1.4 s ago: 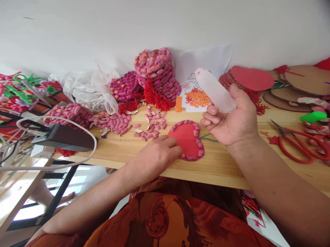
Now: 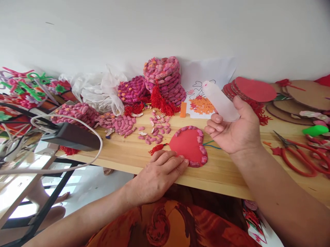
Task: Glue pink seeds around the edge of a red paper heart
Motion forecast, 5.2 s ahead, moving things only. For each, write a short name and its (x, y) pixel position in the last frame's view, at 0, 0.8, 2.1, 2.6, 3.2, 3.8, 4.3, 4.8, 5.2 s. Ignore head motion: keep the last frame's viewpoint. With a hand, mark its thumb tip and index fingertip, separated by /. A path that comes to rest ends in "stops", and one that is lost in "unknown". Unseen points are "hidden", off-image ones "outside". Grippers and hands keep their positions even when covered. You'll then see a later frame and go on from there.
translucent white glue bottle: (221, 102) (217, 104) (212, 109) (217, 107) stops
left hand: (177, 176)/(188, 163) (179, 175)/(189, 163) (180, 171)/(188, 162) (153, 134)/(157, 128) (147, 127)/(153, 125) (149, 129)/(153, 124) (147, 130)/(151, 128) (151, 122)/(152, 121) (150, 122)/(154, 122)
right hand: (234, 96)/(222, 106) (228, 97)/(218, 109) (219, 102)/(213, 110) (223, 101)/(218, 110) stops

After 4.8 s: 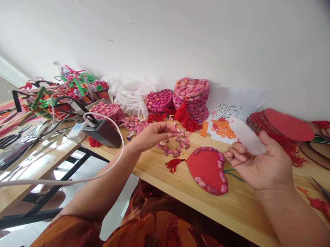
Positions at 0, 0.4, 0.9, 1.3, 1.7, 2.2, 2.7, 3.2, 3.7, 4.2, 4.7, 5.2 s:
translucent white glue bottle: (247, 137) (248, 137) (248, 137) (248, 137) (248, 137) (247, 137) (245, 137) (238, 140) (236, 141) (238, 141) (235, 142) (233, 143)
pink seed: hidden hidden hidden hidden hidden (173, 127) (196, 131) (213, 138) (209, 140) (209, 139) (209, 144) (207, 145)
left hand: (177, 136)/(175, 134) (173, 135)/(176, 135) (163, 131)/(167, 132) (168, 139)/(173, 140) (171, 136)/(172, 139) (173, 131)/(170, 133) (199, 136)/(197, 129) (216, 142)/(215, 136) (213, 145)/(211, 137) (211, 142)/(207, 138) (210, 147)/(208, 142) (209, 149)/(208, 146)
right hand: (257, 132)/(250, 138) (257, 131)/(249, 139) (257, 133)/(251, 142) (255, 132)/(253, 143) (256, 133)/(251, 141) (257, 132)/(250, 141) (256, 133)/(245, 136) (249, 134)/(231, 134) (247, 133)/(228, 136) (250, 133)/(232, 137) (247, 133)/(226, 135) (245, 134)/(224, 134)

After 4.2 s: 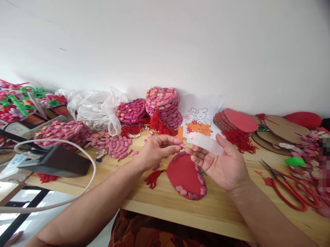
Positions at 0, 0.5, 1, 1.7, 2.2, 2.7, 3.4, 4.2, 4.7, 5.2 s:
translucent white glue bottle: (206, 143) (204, 145) (203, 146) (209, 142) (215, 148) (214, 149) stops
left hand: (184, 149)/(181, 144) (184, 154)/(182, 148) (184, 156)/(183, 152) (179, 150)/(177, 147) (177, 144)/(175, 142) stops
right hand: (214, 135)/(201, 141) (211, 135)/(196, 139) (210, 136)/(195, 138) (224, 133)/(215, 145) (217, 145)/(219, 145) (214, 146)/(217, 146) stops

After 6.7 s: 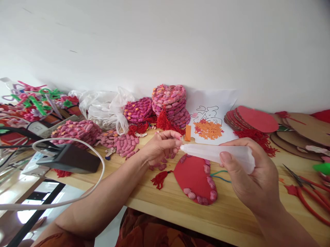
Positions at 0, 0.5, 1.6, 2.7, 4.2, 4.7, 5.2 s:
translucent white glue bottle: (220, 154) (221, 154) (232, 136) (225, 138) stops
pink seed: (181, 140) (181, 140) (187, 157) (183, 186) stops
left hand: (183, 143)/(178, 138) (183, 143)/(179, 139) (188, 163)/(187, 158) (181, 182)/(179, 186) (184, 180)/(183, 183) (184, 180)/(183, 184) (182, 179)/(183, 184)
right hand: (220, 149)/(226, 153) (221, 149)/(226, 152) (239, 128)/(227, 138) (234, 130)/(229, 143) (234, 131)/(227, 141) stops

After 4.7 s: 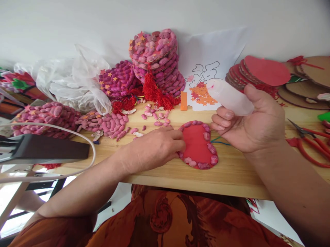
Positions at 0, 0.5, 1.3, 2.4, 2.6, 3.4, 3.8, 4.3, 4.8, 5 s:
translucent white glue bottle: (230, 97) (230, 98) (228, 98) (210, 115) (210, 115) (211, 112) (218, 110) (232, 105) stops
left hand: (183, 151)/(182, 155) (181, 150)/(183, 155) (182, 149)/(181, 156) (181, 150)/(180, 156) (181, 150)/(179, 156) (178, 148)/(181, 154) (149, 127)/(149, 131) (145, 124)/(152, 122) (152, 125)/(156, 125) (157, 138)/(157, 138)
right hand: (243, 84)/(235, 98) (243, 84)/(234, 97) (241, 85)/(234, 99) (220, 97)/(220, 116) (219, 98)/(219, 116) (221, 98)/(221, 114) (228, 97)/(229, 113) (246, 87)/(241, 108) (242, 89)/(240, 108) (242, 89)/(241, 108)

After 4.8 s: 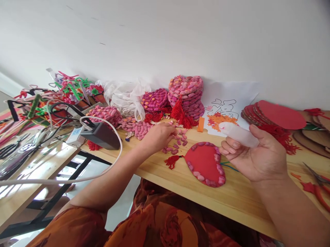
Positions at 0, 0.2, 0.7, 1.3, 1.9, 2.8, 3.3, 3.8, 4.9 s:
translucent white glue bottle: (239, 134) (238, 135) (240, 135) (241, 135) (236, 136) (233, 138) stops
pink seed: hidden hidden hidden hidden (182, 142) (190, 131) stops
left hand: (172, 137)/(175, 138) (175, 148)/(174, 148) (177, 152)/(175, 151) (176, 150)/(174, 150) (182, 145)/(180, 144) (190, 134)/(188, 135) stops
right hand: (247, 125)/(246, 138) (247, 125)/(246, 138) (249, 124)/(247, 135) (249, 125)/(246, 134) (254, 125)/(247, 136) (236, 135)/(238, 136) stops

